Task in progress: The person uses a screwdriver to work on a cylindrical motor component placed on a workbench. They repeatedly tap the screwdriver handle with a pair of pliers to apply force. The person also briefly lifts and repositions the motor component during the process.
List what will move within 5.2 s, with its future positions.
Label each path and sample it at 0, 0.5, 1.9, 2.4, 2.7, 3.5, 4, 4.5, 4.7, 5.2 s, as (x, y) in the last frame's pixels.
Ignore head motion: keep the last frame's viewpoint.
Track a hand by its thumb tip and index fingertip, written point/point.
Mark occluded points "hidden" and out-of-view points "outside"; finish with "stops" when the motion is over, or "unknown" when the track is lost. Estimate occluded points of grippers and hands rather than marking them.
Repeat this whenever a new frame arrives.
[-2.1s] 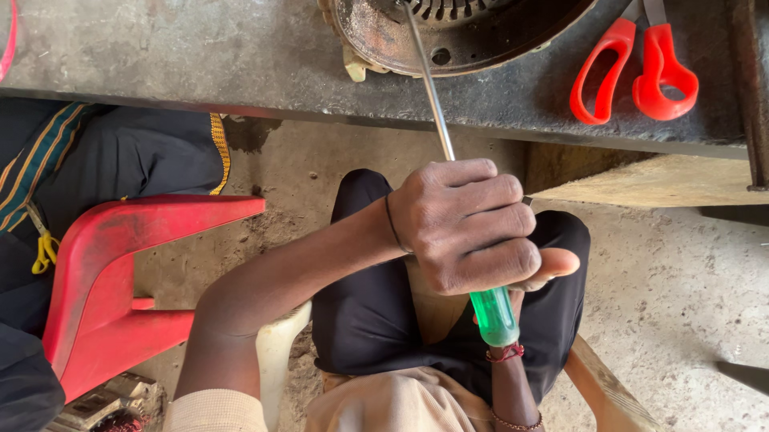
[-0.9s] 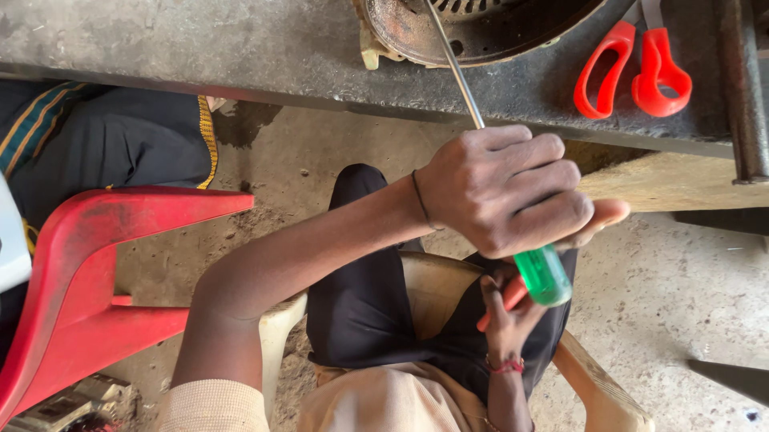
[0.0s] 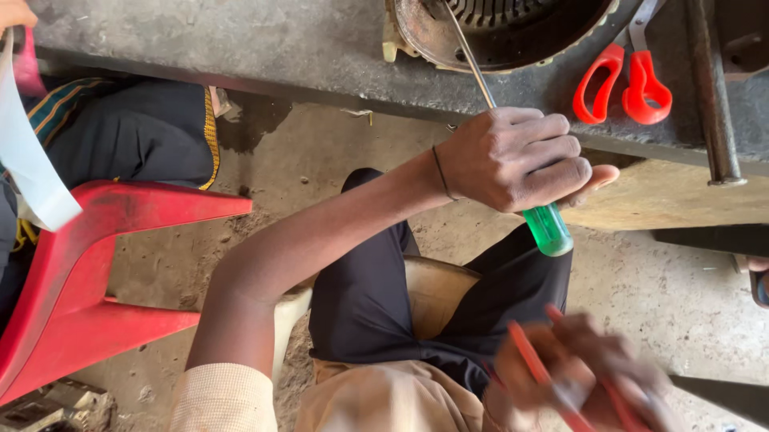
green-handled screwdriver: (500, 125) (500, 136) (473, 128) (478, 170) (470, 136) (476, 138) (471, 133) (459, 150) (450, 158) (466, 126)
red-handled pliers: (583, 390) (554, 323) (503, 292) (522, 319) (521, 310) (503, 348) (523, 330) (477, 294) (444, 278) (441, 252)
left hand: (598, 167)/(546, 176) (597, 194)/(556, 191) (542, 204)/(512, 190) (525, 253)/(496, 239) (523, 221)/(505, 206) (527, 225)/(506, 206) (526, 211)/(506, 196) (523, 243)/(498, 225) (507, 240)/(484, 224) (551, 193)/(501, 191)
right hand: (549, 326)/(600, 345) (500, 283)/(537, 286) (460, 250)/(486, 262) (470, 280)/(508, 286) (473, 274)/(505, 280) (457, 281)/(494, 294) (466, 269)/(487, 287) (439, 277)/(471, 272) (427, 281)/(441, 273) (422, 271)/(438, 264)

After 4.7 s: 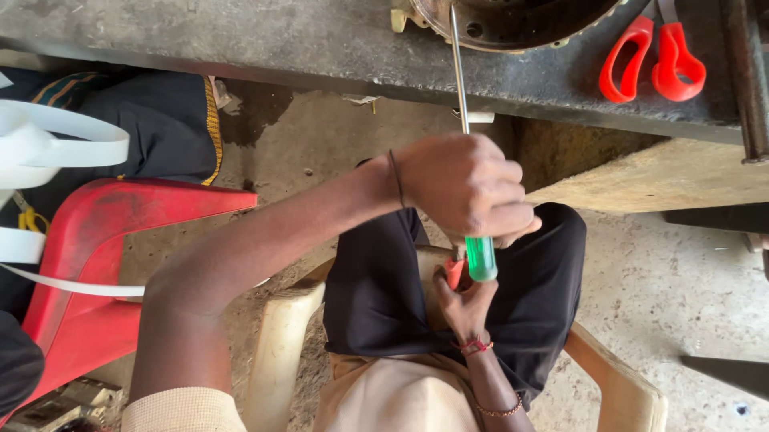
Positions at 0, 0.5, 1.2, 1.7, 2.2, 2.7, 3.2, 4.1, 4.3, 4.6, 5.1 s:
green-handled screwdriver: (466, 144) (485, 110) (508, 107) (518, 99) (530, 80) (516, 95) (504, 103) (499, 101) (498, 101) (487, 129) (469, 109)
red-handled pliers: (455, 266) (451, 240) (451, 240) (461, 239) (580, 278) (548, 241) (563, 290) (597, 353) (527, 254) (512, 327) (529, 284)
left hand: (528, 227)/(503, 212) (576, 177)/(522, 177) (609, 162)/(558, 164) (634, 150)/(585, 150) (667, 127)/(623, 122) (618, 140)/(566, 147) (601, 161)/(549, 161) (593, 160)/(541, 163) (586, 163)/(531, 167) (566, 205)/(519, 200) (538, 187)/(491, 180)
right hand: (439, 270)/(452, 262) (433, 261)/(449, 252) (433, 259)/(449, 251) (440, 260)/(457, 249) (544, 238)/(585, 239) (502, 218)/(527, 230) (506, 247)/(542, 255) (592, 305)/(592, 279) (509, 231)/(525, 228) (465, 272)/(497, 278) (476, 265)/(506, 260)

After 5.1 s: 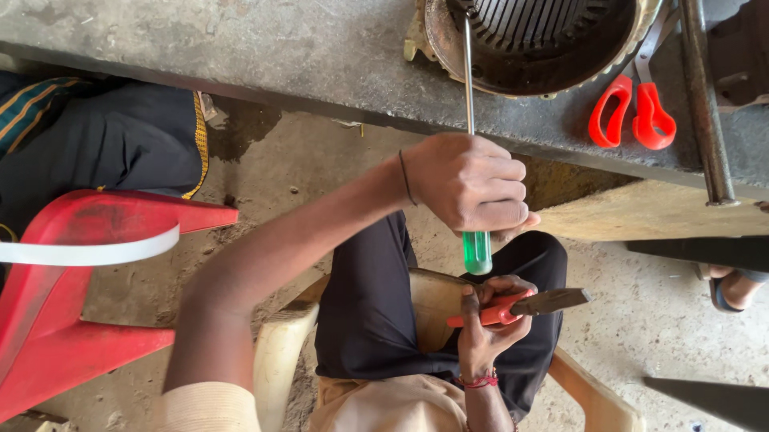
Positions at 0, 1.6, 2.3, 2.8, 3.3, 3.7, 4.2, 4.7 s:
green-handled screwdriver: (472, 144) (465, 138) hidden hidden (400, 33) (494, 209) (488, 156) (484, 155)
red-handled pliers: (517, 308) (485, 323) (469, 277) (466, 277) (480, 280) (458, 325) (477, 289) (473, 291)
cylindrical metal motor housing: (535, 30) (535, 30) (535, 30) (538, 52) (542, 78) stops
left hand: (534, 218)/(491, 210) (500, 223)/(483, 208) unknown
right hand: (465, 289)/(495, 285) (434, 264)/(460, 280) (444, 299)/(454, 265) (443, 292)/(450, 266) (457, 292)/(469, 263) (466, 294)/(474, 281) (458, 293)/(471, 270) (457, 290)/(471, 269)

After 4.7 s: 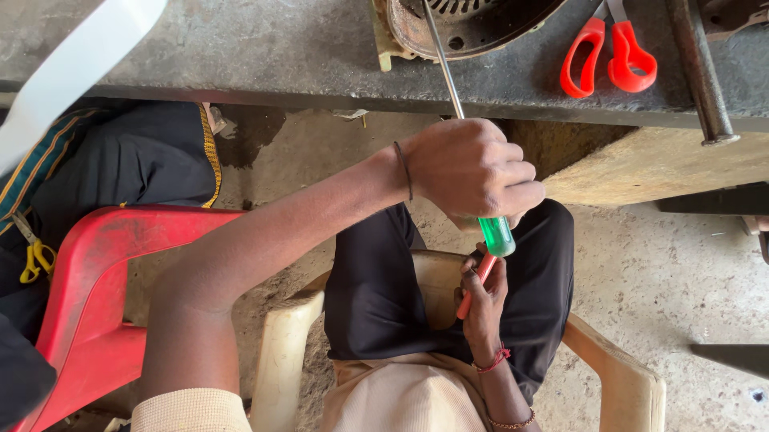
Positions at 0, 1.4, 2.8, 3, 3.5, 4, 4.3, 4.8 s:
green-handled screwdriver: (463, 125) (468, 123) (464, 127) (464, 127) (468, 137) (460, 125) (463, 125) (455, 111)
red-handled pliers: (484, 268) (490, 258) (532, 325) (537, 396) (511, 306) (524, 288) (525, 286) (482, 262)
left hand: (517, 211)/(503, 191) (520, 200)/(502, 189) (508, 204)/(502, 185) (509, 206)/(501, 187) (510, 217)/(498, 197) (501, 207)/(492, 186) (504, 208)/(498, 184) (508, 186)/(482, 173)
right hand: (467, 268)/(480, 246) (451, 252)/(483, 250) (466, 281)/(505, 288) (474, 305)/(505, 323) (451, 273)/(493, 272) (460, 270)/(512, 263) (461, 268)/(513, 262) (454, 256)/(484, 268)

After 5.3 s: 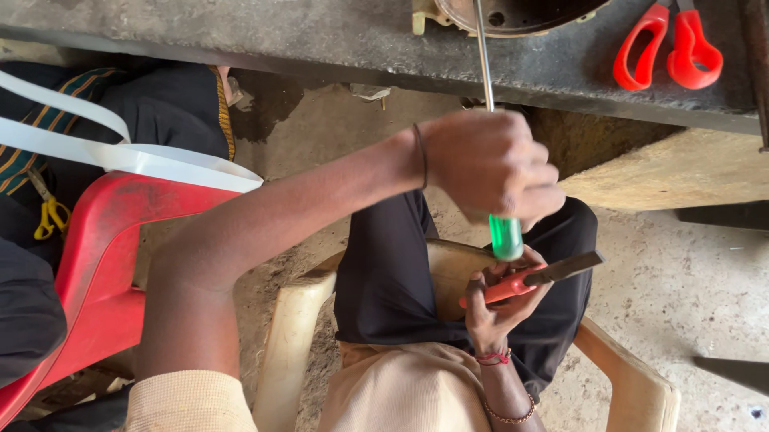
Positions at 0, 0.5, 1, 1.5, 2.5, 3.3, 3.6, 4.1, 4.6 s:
green-handled screwdriver: (491, 122) (493, 111) (485, 107) (476, 116) (507, 97) (509, 121) (501, 103) stops
red-handled pliers: (529, 280) (531, 281) (493, 249) (514, 322) (497, 268) (507, 277) (509, 259) (507, 252) (532, 245)
left hand: (532, 214)/(517, 192) (541, 197)/(530, 179) (549, 173)/(506, 173) (545, 192)/(501, 185) (567, 177)/(549, 166) (561, 206)/(534, 192) (563, 178)/(547, 170) (567, 173)/(544, 164) (567, 174)/(546, 164)
right hand: (477, 275)/(526, 252) (480, 276)/(527, 255) (472, 231)/(507, 237) (467, 275)/(499, 273) (464, 279)/(491, 249) (459, 257)/(491, 256) (462, 250)/(495, 245) (459, 246)/(490, 237) (484, 241)/(528, 241)

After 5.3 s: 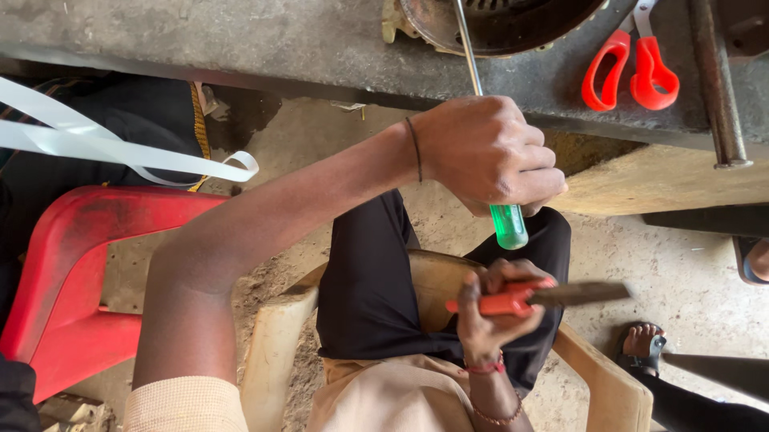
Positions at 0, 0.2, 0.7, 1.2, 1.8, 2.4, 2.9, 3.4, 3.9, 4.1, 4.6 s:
green-handled screwdriver: (484, 114) (483, 116) (438, 256) (446, 220) (442, 230) (433, 215) (437, 222) (480, 248) (553, 122) (545, 111) (541, 117)
red-handled pliers: (531, 298) (539, 348) (476, 238) (437, 291) (449, 283) (454, 270) (453, 277) (478, 278) (496, 278) stops
left hand: (540, 190)/(521, 180) (539, 190)/(527, 178) (495, 296)/(459, 293) (496, 274)/(474, 251) (470, 256)/(465, 230) (482, 258)/(458, 241) (484, 254)/(460, 250) (531, 336)/(510, 316) (619, 211)/(608, 201) (603, 202)/(589, 191) (604, 234)/(568, 201)
right hand: (471, 283)/(515, 281) (467, 267)/(510, 273) (468, 270)/(461, 258) (443, 235)/(428, 237) (456, 245)/(439, 243) (474, 229)/(441, 245) (478, 226)/(439, 234) (497, 251)/(493, 261) (476, 284)/(475, 266) (478, 287)/(478, 268) (483, 289)/(473, 270)

